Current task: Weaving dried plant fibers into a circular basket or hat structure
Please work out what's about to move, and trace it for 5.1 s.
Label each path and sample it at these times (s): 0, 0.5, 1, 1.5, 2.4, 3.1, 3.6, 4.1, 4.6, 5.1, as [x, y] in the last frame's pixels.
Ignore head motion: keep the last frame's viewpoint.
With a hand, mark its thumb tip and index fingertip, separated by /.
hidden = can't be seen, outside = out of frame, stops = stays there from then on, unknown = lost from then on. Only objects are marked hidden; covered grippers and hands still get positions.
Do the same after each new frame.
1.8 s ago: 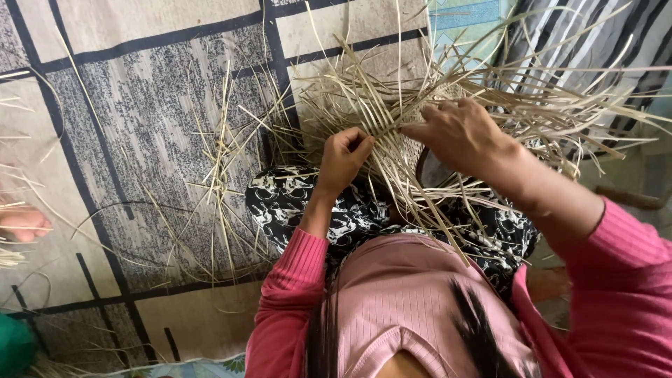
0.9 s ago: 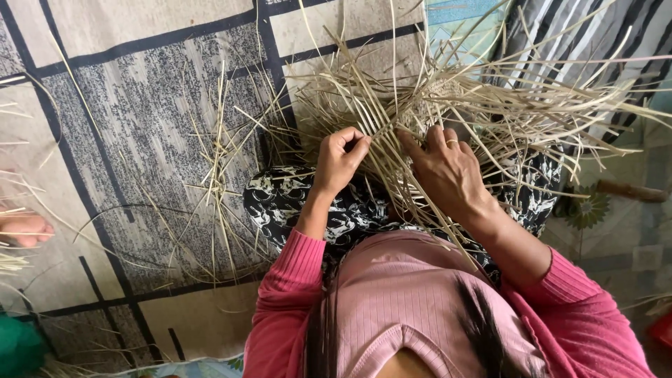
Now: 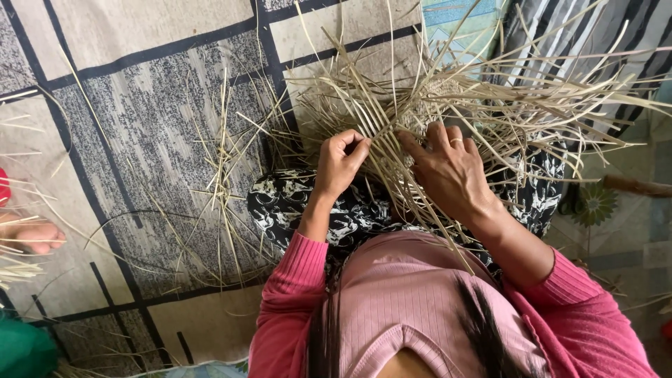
right hand: [417, 164]/[407, 136] [421, 160]/[394, 130] [428, 158]/[396, 135] [406, 107]/[420, 108] [410, 173]/[419, 167] [460, 161]/[450, 158] [433, 94]/[433, 115] [449, 97]/[439, 96] [450, 95]/[426, 96] [454, 83]/[425, 89]

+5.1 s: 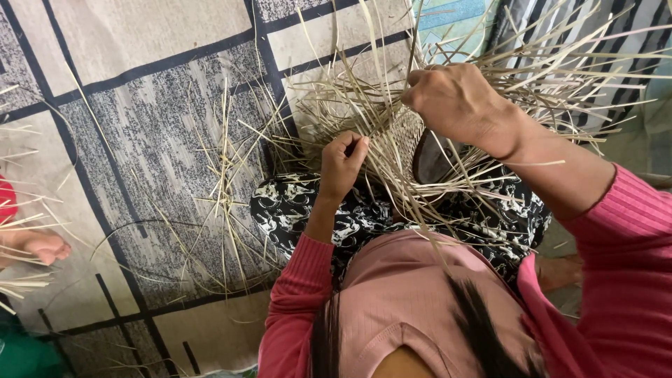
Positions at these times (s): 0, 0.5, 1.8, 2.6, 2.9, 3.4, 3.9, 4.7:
left hand: [368, 142]/[365, 154] [365, 134]/[367, 152] [369, 135]/[373, 144] [370, 137]/[374, 143] [373, 137]/[374, 146] [371, 138]/[370, 149] [372, 137]/[371, 148] [366, 134]/[365, 151]
right hand: [441, 82]/[414, 90] [400, 126]/[393, 122] [382, 111]/[365, 96] [397, 43]/[377, 49] [420, 46]/[360, 20] [508, 120]/[472, 113] [413, 124]/[402, 112] [424, 98]/[413, 115]

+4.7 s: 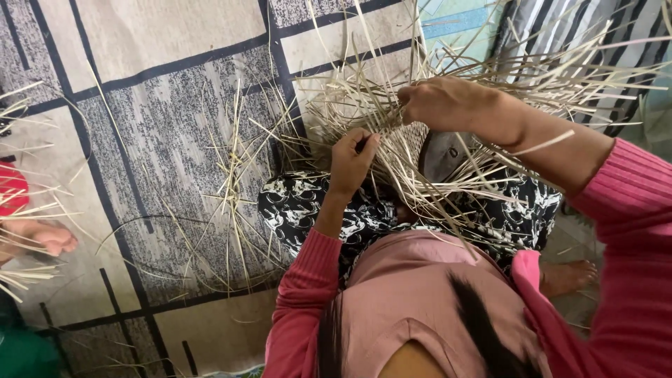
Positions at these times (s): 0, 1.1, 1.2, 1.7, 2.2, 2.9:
partly woven straw basket with loose fiber ends: [414, 135] [418, 135] [418, 135] [415, 131] [415, 128] [398, 130]
right hand: [432, 103]/[420, 119] [432, 102]/[394, 125] [433, 98]/[396, 124] [430, 131]/[402, 126] [404, 140]/[394, 128] [378, 156]/[368, 146]

